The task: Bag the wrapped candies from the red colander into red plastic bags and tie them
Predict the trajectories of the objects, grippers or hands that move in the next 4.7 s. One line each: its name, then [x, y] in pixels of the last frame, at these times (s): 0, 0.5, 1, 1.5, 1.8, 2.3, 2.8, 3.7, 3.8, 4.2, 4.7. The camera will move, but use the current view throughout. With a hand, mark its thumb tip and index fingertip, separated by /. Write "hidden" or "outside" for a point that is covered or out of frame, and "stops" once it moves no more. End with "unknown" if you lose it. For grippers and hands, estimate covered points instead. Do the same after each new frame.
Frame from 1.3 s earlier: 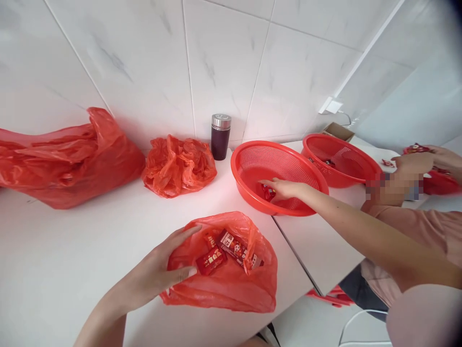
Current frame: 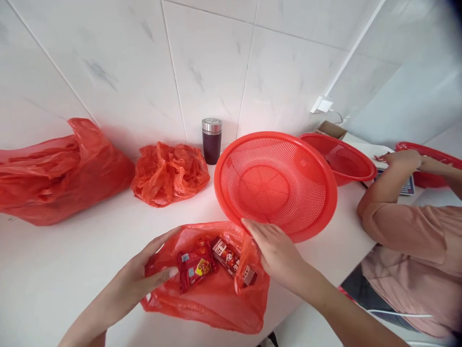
red plastic bag: [209, 280] [209, 280] [198, 287] [155, 286] [155, 271] [117, 240] [132, 246] [145, 221] [153, 228] [152, 200] [146, 193]
bunch of red and brown candy packets: [230, 258] [230, 258] [226, 268] hidden hidden hidden hidden hidden hidden hidden hidden
left hand: [176, 261]/[179, 227] [151, 270]/[161, 261] [104, 297]/[116, 281] unknown
right hand: [258, 238]/[242, 218] [254, 233]/[242, 220] [251, 252]/[239, 260] [261, 169]/[255, 172] [231, 153]/[234, 153] [122, 155]/[132, 148] [118, 159]/[121, 157] [135, 174]/[127, 164] [139, 183]/[125, 180] [175, 163]/[163, 172] [193, 154]/[190, 155]

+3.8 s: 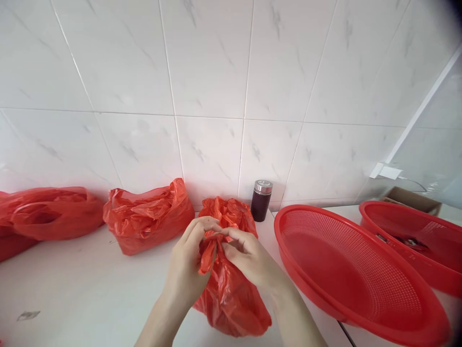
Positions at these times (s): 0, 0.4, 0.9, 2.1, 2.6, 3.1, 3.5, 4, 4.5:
red plastic bag: [230, 294] [227, 259] [226, 251] [239, 238] [224, 219] [220, 219] [225, 218] [225, 226] [222, 232]
left hand: [210, 245]/[221, 233] [223, 241]/[231, 224] [188, 229]/[209, 221] [227, 242]/[201, 207] [207, 221]/[211, 217] [204, 221]/[206, 212] [223, 229]/[221, 216] [211, 235]/[214, 215] [211, 227]/[213, 221]
right hand: [224, 240]/[213, 234] [248, 225]/[239, 232] [260, 217]/[258, 217] [262, 214]/[267, 211] [244, 219]/[251, 203] [245, 221]/[249, 218] [242, 217]/[248, 214] [255, 220]/[248, 210] [244, 229]/[236, 223]

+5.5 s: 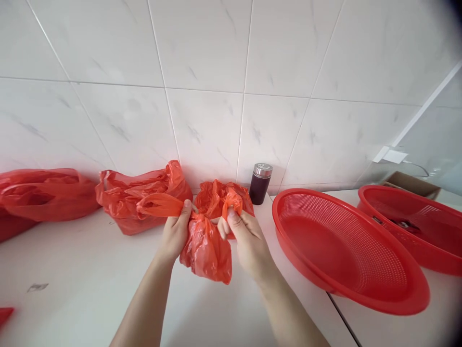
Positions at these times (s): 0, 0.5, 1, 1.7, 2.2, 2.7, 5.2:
red plastic bag: [207, 249] [225, 242] [227, 292] [152, 286] outside outside outside
left hand: [194, 199]/[197, 216] [179, 202]/[178, 209] [226, 270]/[222, 264] [149, 280]/[145, 280] outside outside outside
right hand: [232, 206]/[230, 235] [262, 192]/[254, 213] [236, 203]/[227, 231] [208, 242]/[196, 239] [197, 248]/[193, 246] [194, 250]/[191, 248] [189, 268]/[184, 261]

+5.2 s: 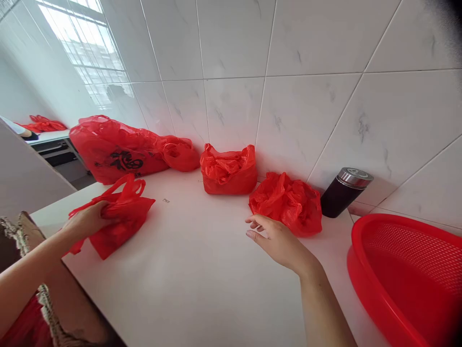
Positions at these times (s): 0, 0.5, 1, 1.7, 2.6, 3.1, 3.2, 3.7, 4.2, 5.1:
red plastic bag: hidden hidden hidden [292, 217] [397, 281] [343, 339] outside outside [320, 315] [290, 283]
right hand: [251, 231]/[246, 225] [248, 232]/[245, 227] [251, 231]/[247, 224] [298, 236]/[299, 236] outside outside outside outside outside [318, 300]/[321, 288]

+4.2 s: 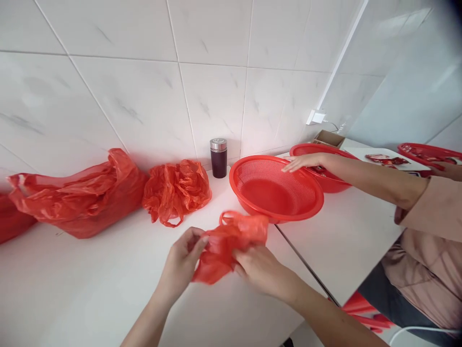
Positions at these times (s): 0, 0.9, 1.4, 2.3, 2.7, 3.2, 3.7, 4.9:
red plastic bag: [227, 246] [211, 245] [204, 247] [226, 242] [222, 247] [216, 233] [197, 237] [205, 237]
bunch of red wrapped candies: hidden [296, 234] [296, 234] [262, 204] [255, 199] [237, 177] hidden [215, 229]
bunch of red wrapped candies: hidden [304, 214] [304, 214] [304, 214] [304, 214] [304, 214] [304, 214] [264, 197]
left hand: [206, 232]/[205, 238] [188, 230]/[195, 225] [178, 274]/[174, 288] [191, 233]/[194, 229] [189, 240]/[186, 226] [188, 245]/[180, 227] [165, 266]/[165, 229] [163, 247]/[161, 225]
right hand: [236, 264]/[233, 270] [232, 236]/[231, 228] [242, 235]/[241, 225] [255, 196]/[249, 181] [256, 209]/[249, 201] [232, 186]/[228, 181] unknown

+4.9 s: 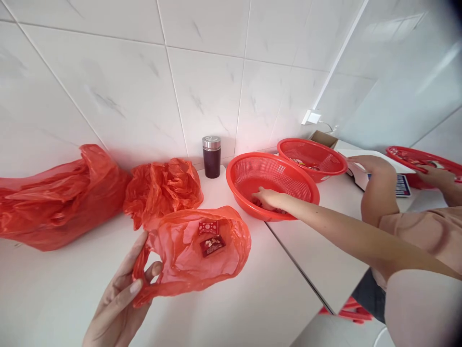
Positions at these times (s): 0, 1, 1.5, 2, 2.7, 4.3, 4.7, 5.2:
red plastic bag: [195, 251] [187, 254] [188, 253] [190, 253] [183, 260] [168, 281] [163, 273] [171, 242]
bunch of red wrapped candies: [211, 237] [211, 237] [211, 237] [211, 237] [211, 237] [191, 294] hidden hidden
bunch of red wrapped candies: [260, 201] [184, 263] [184, 263] [184, 263] [184, 263] [170, 292] hidden hidden
small dark red wrapped candies: hidden hidden hidden [255, 205] [187, 234] hidden hidden hidden
left hand: [142, 270]/[143, 238] [130, 279]/[131, 240] [133, 274]/[135, 238] [133, 273]/[136, 237] [131, 276]/[133, 239] unknown
right hand: [254, 200]/[253, 197] [191, 225]/[184, 219] unknown

